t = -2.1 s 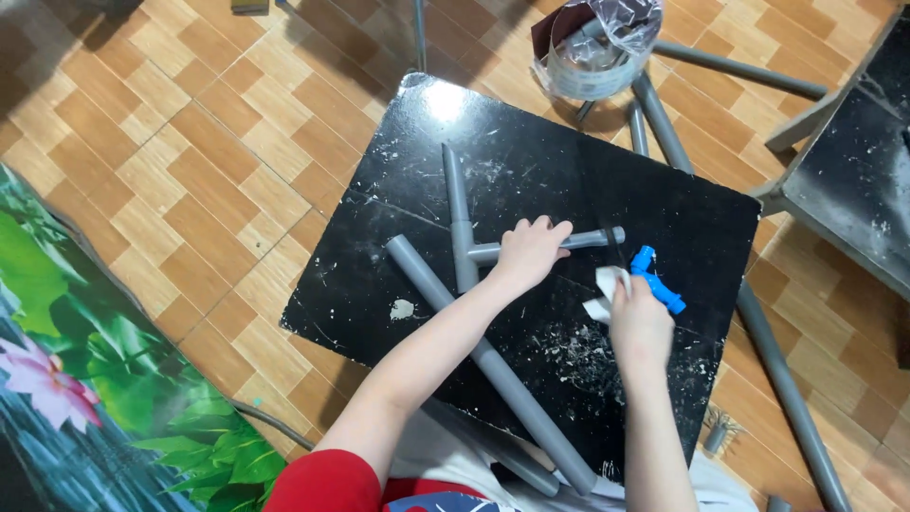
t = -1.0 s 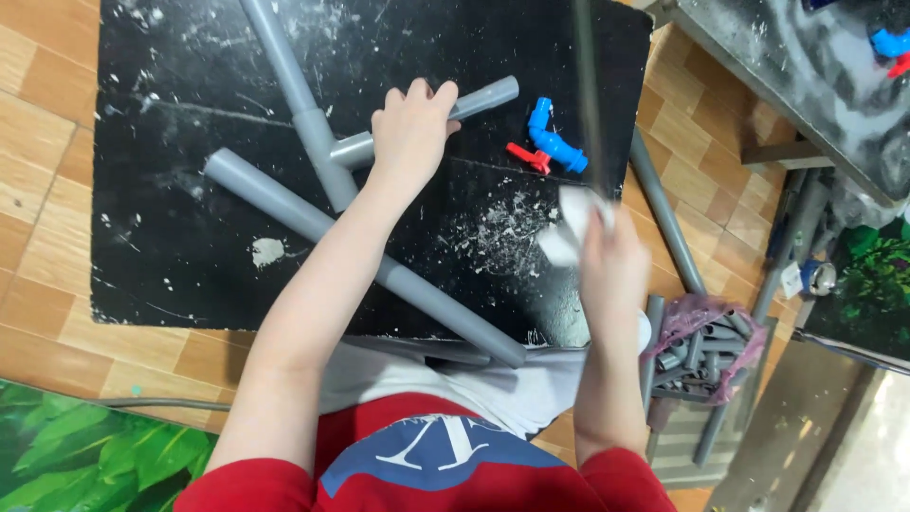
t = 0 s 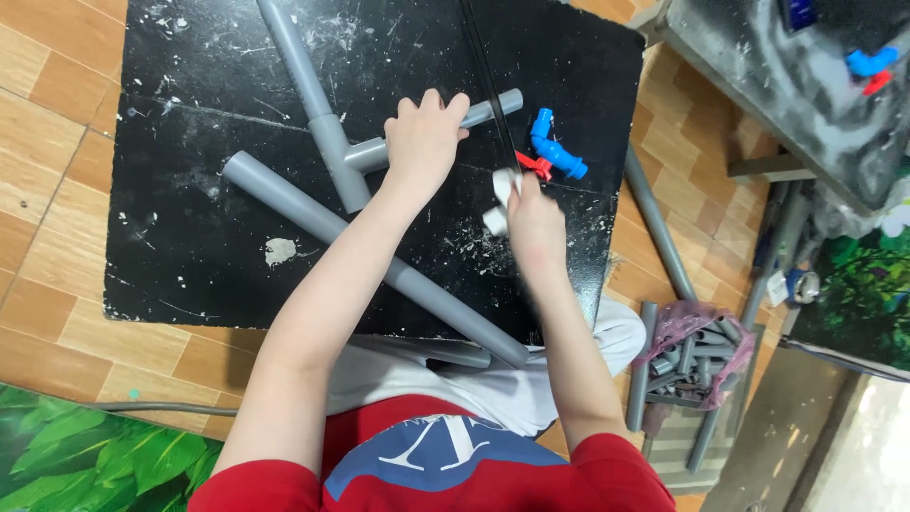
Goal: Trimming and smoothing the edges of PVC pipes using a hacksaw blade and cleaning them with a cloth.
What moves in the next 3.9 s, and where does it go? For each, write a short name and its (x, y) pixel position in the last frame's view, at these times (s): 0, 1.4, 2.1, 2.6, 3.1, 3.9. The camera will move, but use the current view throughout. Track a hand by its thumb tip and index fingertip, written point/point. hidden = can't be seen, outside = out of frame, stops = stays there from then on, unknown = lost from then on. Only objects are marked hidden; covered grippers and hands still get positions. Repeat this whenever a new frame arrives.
hacksaw blade with white cloth grip: (496, 107) (490, 101) (527, 209) (497, 104) (491, 103) (536, 128)
right hand: (514, 192)/(521, 193) (499, 155)/(508, 158) (552, 284)/(553, 287) (515, 154)/(520, 163) (508, 156)/(514, 168) (560, 208)/(563, 209)

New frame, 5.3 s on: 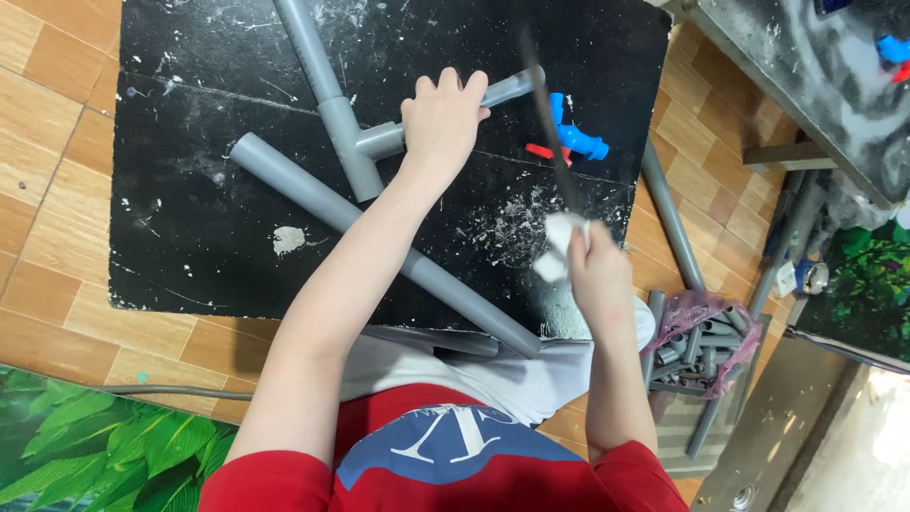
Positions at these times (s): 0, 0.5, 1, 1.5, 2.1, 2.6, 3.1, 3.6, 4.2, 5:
hacksaw blade with white cloth grip: (557, 154) (516, 76) (524, 103) (570, 138) (524, 96) (529, 132) (583, 125) (523, 102) (535, 171) (519, 95)
right hand: (575, 236)/(577, 238) (531, 133)/(536, 138) (535, 168)/(541, 167) (585, 233)/(588, 237) (533, 140)/(537, 144) (540, 203)/(549, 200) (587, 202)/(588, 197) (532, 148)/(537, 153) (551, 268)/(557, 269) (530, 139)/(535, 145)

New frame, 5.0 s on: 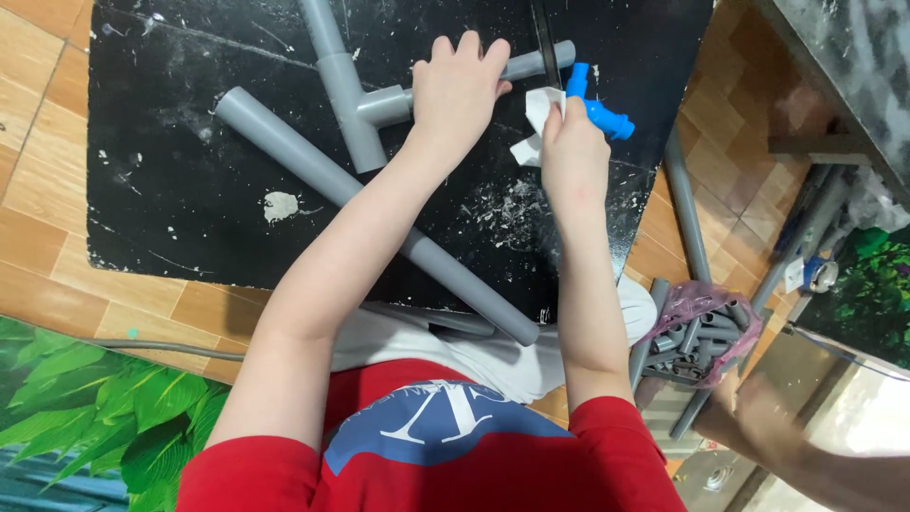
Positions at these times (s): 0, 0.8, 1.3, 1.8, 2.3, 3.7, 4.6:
hacksaw blade with white cloth grip: (549, 60) (552, 132) (577, 90) (549, 74) (549, 117) (550, 113) (545, 67)
right hand: (556, 112)/(560, 118) (555, 243)/(562, 242) (585, 167)/(587, 161) (553, 129)/(560, 134) (550, 209)/(557, 207) (555, 212)/(562, 207) (553, 130)/(561, 135)

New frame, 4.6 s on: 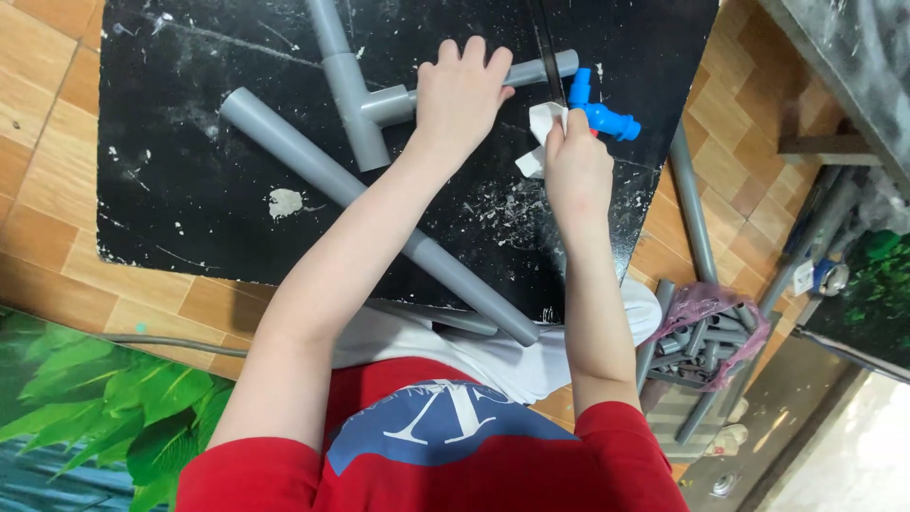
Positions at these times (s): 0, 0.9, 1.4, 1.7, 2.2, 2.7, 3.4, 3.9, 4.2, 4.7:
hacksaw blade with white cloth grip: (549, 64) (546, 92) (598, 142) (548, 67) (549, 75) (563, 163) (549, 58) (546, 52) (559, 112) (586, 78)
right hand: (556, 126)/(564, 132) (550, 196)/(558, 193) (597, 259)/(594, 256) (559, 146)/(565, 144) (552, 143)/(559, 143) (567, 266)/(575, 265) (556, 122)/(564, 126) (554, 139)/(561, 139) (569, 224)/(575, 223) (595, 173)/(598, 169)

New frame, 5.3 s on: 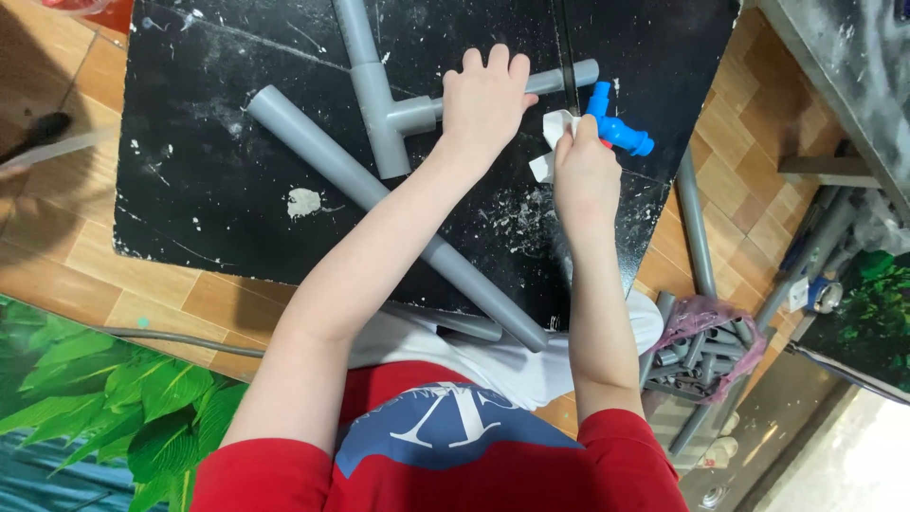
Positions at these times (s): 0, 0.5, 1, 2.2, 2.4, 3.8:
hacksaw blade with white cloth grip: (566, 68) (578, 172) (588, 93) (584, 181) (644, 155) (580, 182)
right hand: (569, 135)/(578, 137) (577, 277)/(585, 266) (592, 164)/(596, 156) (587, 293)/(591, 294) (619, 268)/(611, 264) (580, 291)/(586, 293)

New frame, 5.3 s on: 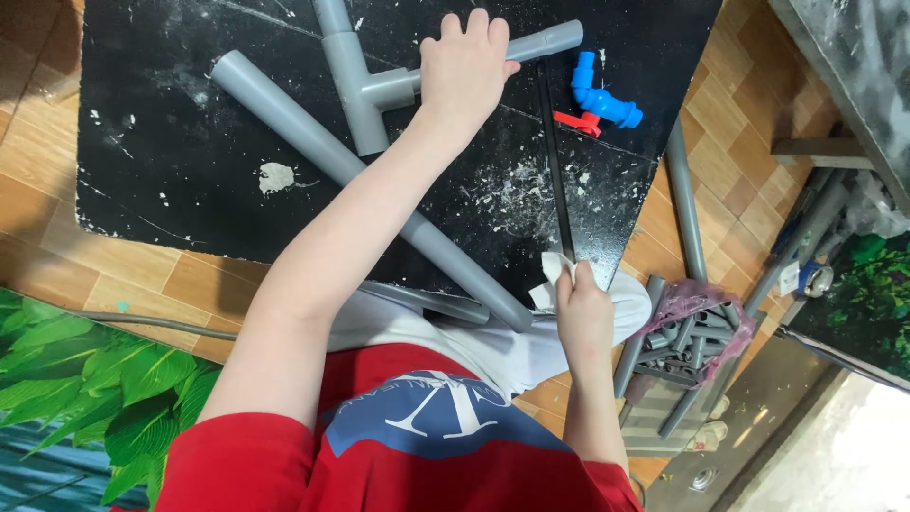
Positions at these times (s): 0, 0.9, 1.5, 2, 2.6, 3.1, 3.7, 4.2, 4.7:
hacksaw blade with white cloth grip: (555, 168) (590, 33) (550, 61) (556, 80) (540, 17) (568, 119) (562, 50) (571, 97) (677, 46)
gray T-shaped PVC pipe assembly: (374, 87) (378, 94) (380, 100) (385, 77) (384, 86) (384, 85) stops
left hand: (512, 58)/(486, 32) (502, 77)/(489, 41) (502, 75)/(494, 51) (506, 56)/(497, 28) (506, 66)/(492, 37) (514, 63)/(508, 34) (509, 57)/(500, 34) (519, 51)/(509, 32) (515, 61)/(505, 36)
right hand: (566, 275)/(573, 275) (585, 133)/(598, 109) (556, 151)/(569, 131) (569, 209)/(576, 193) (564, 146)/(574, 128) (574, 245)/(588, 236) (572, 134)/(583, 115) (579, 227)/(587, 215) (618, 186)/(641, 164)

